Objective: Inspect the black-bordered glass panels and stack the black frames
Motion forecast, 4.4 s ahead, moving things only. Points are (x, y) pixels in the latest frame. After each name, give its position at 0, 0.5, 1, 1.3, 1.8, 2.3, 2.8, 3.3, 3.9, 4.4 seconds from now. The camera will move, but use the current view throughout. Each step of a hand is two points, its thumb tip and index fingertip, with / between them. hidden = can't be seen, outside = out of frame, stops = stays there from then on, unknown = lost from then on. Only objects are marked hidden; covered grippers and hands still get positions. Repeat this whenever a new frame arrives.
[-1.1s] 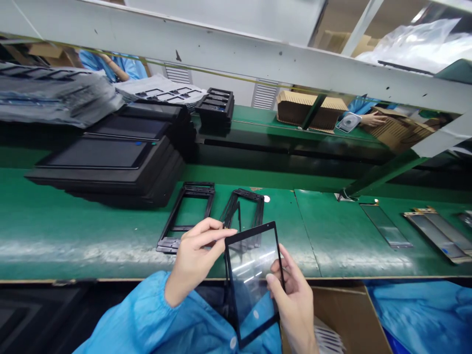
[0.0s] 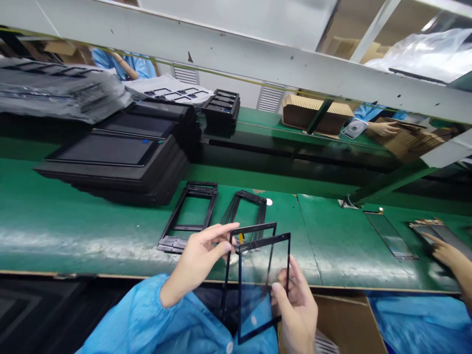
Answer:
black-bordered glass panel: (264, 287) (262, 287) (260, 288) (260, 284) (258, 280) (257, 279) (254, 291) (256, 289) (250, 282) (250, 277)
thin black frame: (249, 274) (250, 277) (252, 275) (253, 278) (256, 278) (256, 278) (254, 291) (256, 289) (250, 282) (250, 277)
left hand: (232, 242)/(239, 226) (235, 245)/(240, 229) (233, 242)/(237, 225) (235, 244)/(241, 229) (236, 244)/(239, 226) (237, 243)/(238, 225) (236, 254)/(238, 238) (237, 255)/(241, 243) (236, 250)/(230, 241) (234, 245)/(223, 237)
right hand: (277, 280)/(291, 258) (274, 279)/(287, 257) (273, 279)/(286, 257) (273, 275)/(285, 254) (272, 271)/(283, 251) (269, 273)/(281, 251) (290, 253)/(283, 241) (284, 252)/(278, 250) (301, 261)/(288, 274) (305, 260)/(288, 258)

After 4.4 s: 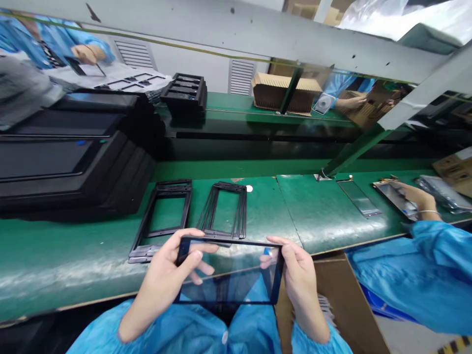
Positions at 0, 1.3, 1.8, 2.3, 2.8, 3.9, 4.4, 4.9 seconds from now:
black-bordered glass panel: (229, 271) (230, 291) (240, 287) (238, 267) (248, 285) (4, 164) (12, 161) (12, 161)
thin black frame: (229, 271) (230, 291) (240, 287) (238, 267) (248, 285) (4, 164) (12, 161) (12, 161)
black-bordered glass panel: (358, 197) (358, 197) (358, 197) (358, 197) (358, 197) (358, 197) (358, 197) (334, 220)
left hand: (206, 244)/(197, 236) (225, 249)/(234, 245) (235, 274)/(245, 242) (211, 241)/(209, 220) (251, 263)/(262, 248) (37, 185)/(54, 168) (190, 189)/(193, 189) (212, 188)/(212, 182)
right hand: (281, 241)/(268, 241) (272, 239)/(260, 248) (244, 254)/(241, 254) (278, 248)/(273, 244) (263, 257)/(256, 254) unknown

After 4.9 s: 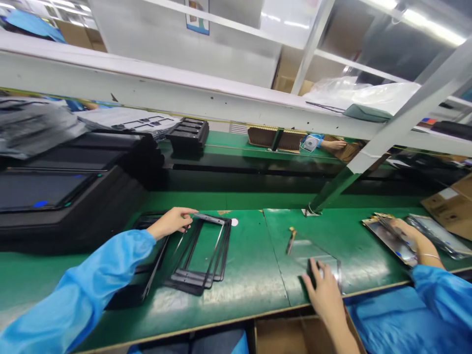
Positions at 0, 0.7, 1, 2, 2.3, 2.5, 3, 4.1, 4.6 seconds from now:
black-bordered glass panel: (315, 264) (208, 353) outside outside outside (156, 343) (127, 338) (145, 323) (139, 342)
thin black frame: (203, 246) (202, 295) (195, 319) (195, 321) (198, 325) (205, 326) (214, 322) (217, 320) (205, 341)
left hand: (196, 222)/(198, 215) (186, 265)/(195, 246) (178, 282)/(188, 263) (180, 287)/(189, 268) (183, 288)/(191, 267) (184, 289)/(193, 263) (183, 285)/(191, 261) (185, 281)/(193, 257) (184, 300)/(192, 277)
right hand: (302, 272)/(308, 262) (262, 310)/(275, 280) (238, 305)/(249, 280) (236, 308)/(249, 279) (236, 309)/(248, 280) (234, 310)/(250, 279) (231, 310)/(249, 278) (231, 309)/(248, 279) (242, 279)/(239, 274)

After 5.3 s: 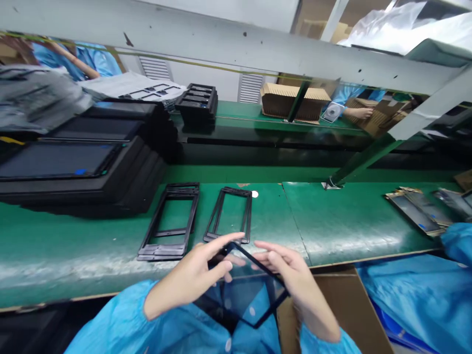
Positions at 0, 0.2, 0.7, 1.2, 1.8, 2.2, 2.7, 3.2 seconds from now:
black-bordered glass panel: (243, 284) (241, 270) (240, 268) (241, 277) (233, 288) (237, 293) (246, 278) (248, 278)
thin black frame: (243, 284) (241, 270) (240, 268) (241, 277) (233, 288) (237, 293) (246, 278) (248, 278)
left hand: (233, 261)/(241, 234) (219, 245)/(217, 231) (220, 243)/(211, 230) (229, 248)/(237, 223) (240, 248)/(249, 242) (231, 249)/(235, 241) (233, 253)/(236, 243) (234, 251)/(242, 231)
right hand: (266, 252)/(253, 245) (289, 246)/(278, 257) (288, 245)/(279, 261) (277, 258)/(271, 252) (276, 249)/(260, 243) (278, 246)/(264, 260) (298, 243)/(281, 236) (282, 256)/(278, 252)

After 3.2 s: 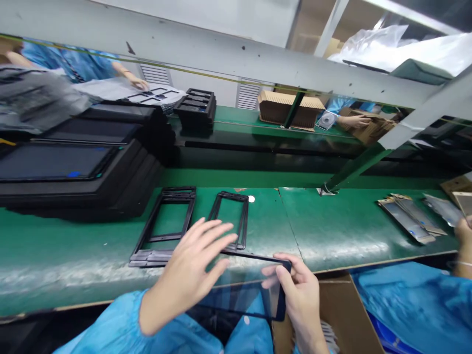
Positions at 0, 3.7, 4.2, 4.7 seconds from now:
bunch of white foam sleeves: hidden (334, 312) (338, 260) (330, 248)
left hand: (228, 257)/(237, 236) (307, 262)/(337, 263) unknown
right hand: (276, 262)/(272, 258) (342, 313)/(344, 316) (370, 326)/(360, 301) unknown

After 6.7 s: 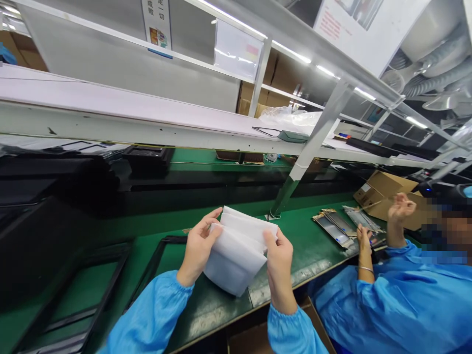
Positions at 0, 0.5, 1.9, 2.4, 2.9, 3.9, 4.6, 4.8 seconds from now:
bunch of white foam sleeves: (236, 251) (233, 241) hidden hidden hidden hidden hidden hidden
bunch of black frames: hidden (225, 287) hidden (198, 281) (216, 266) (240, 279) (206, 269) (171, 261)
left hand: (222, 226)/(220, 231) (217, 206)/(213, 204) unknown
right hand: (267, 231)/(262, 231) (248, 284)/(261, 234) unknown

